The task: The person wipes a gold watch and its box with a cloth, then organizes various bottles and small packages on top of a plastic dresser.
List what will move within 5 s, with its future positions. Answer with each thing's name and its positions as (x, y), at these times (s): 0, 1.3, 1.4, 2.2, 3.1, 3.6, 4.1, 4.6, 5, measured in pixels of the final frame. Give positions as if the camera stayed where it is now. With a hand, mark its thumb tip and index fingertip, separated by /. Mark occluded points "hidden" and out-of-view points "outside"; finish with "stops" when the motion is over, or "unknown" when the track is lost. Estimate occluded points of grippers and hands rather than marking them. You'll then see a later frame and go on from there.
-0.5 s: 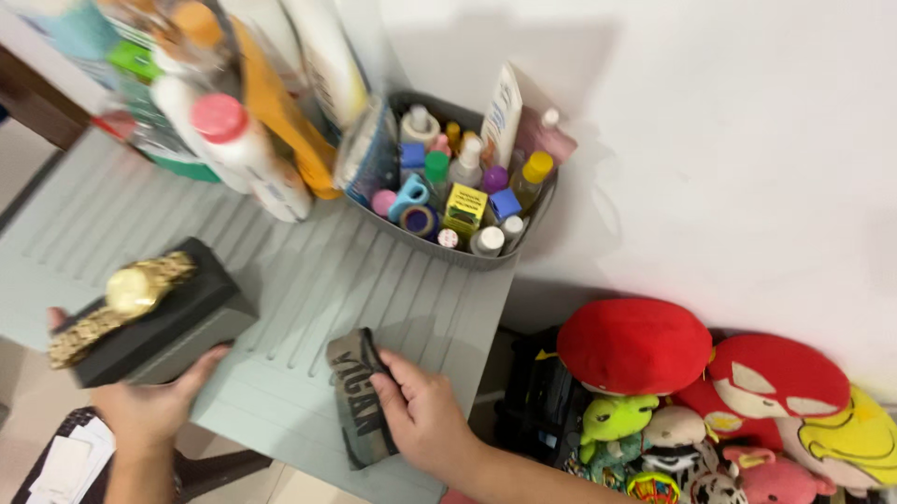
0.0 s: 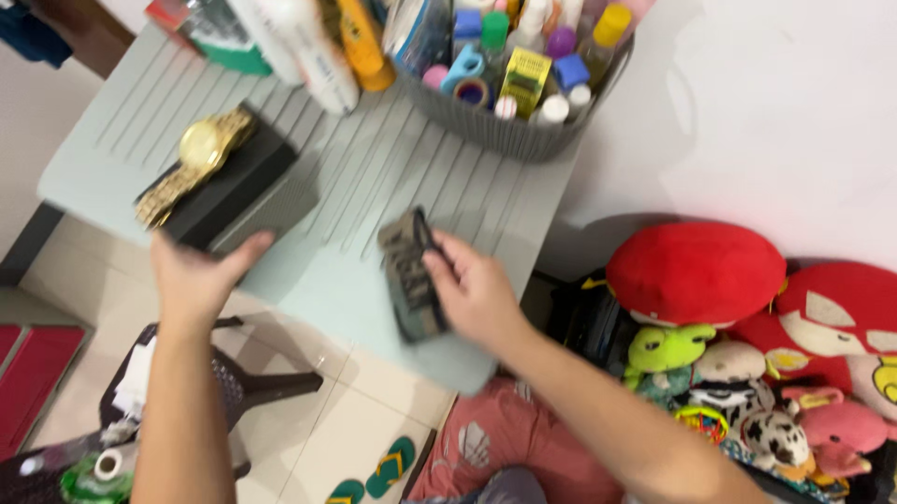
black box with gold watch: (224, 182) outside outside outside outside outside outside outside outside
camouflage VIGAN pouch: (413, 276) outside outside outside outside outside outside outside outside
left hand: (271, 243)/(206, 198) outside outside outside outside outside outside outside outside
right hand: (427, 258)/(419, 236) outside outside outside outside outside outside outside outside

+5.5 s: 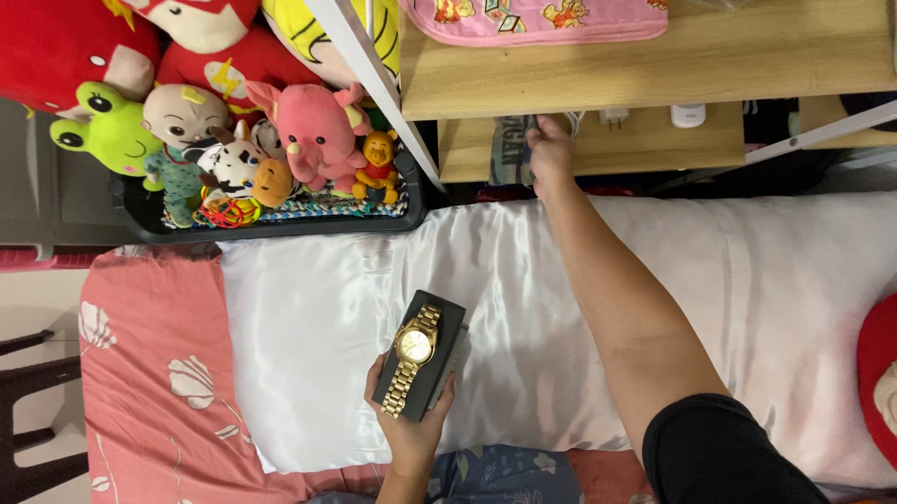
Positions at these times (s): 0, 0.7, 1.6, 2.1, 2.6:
camouflage VIGAN pouch: (512, 150) hidden (536, 134) stops
left hand: (454, 379)/(400, 358) (461, 375)/(403, 347) (452, 376)/(396, 343) (447, 382)/(378, 358) (437, 393)/(370, 359)
right hand: (530, 128)/(528, 111) (557, 50)/(550, 45) (572, 52)/(563, 49) (505, 87)/(508, 81) (457, 161)/(458, 118)

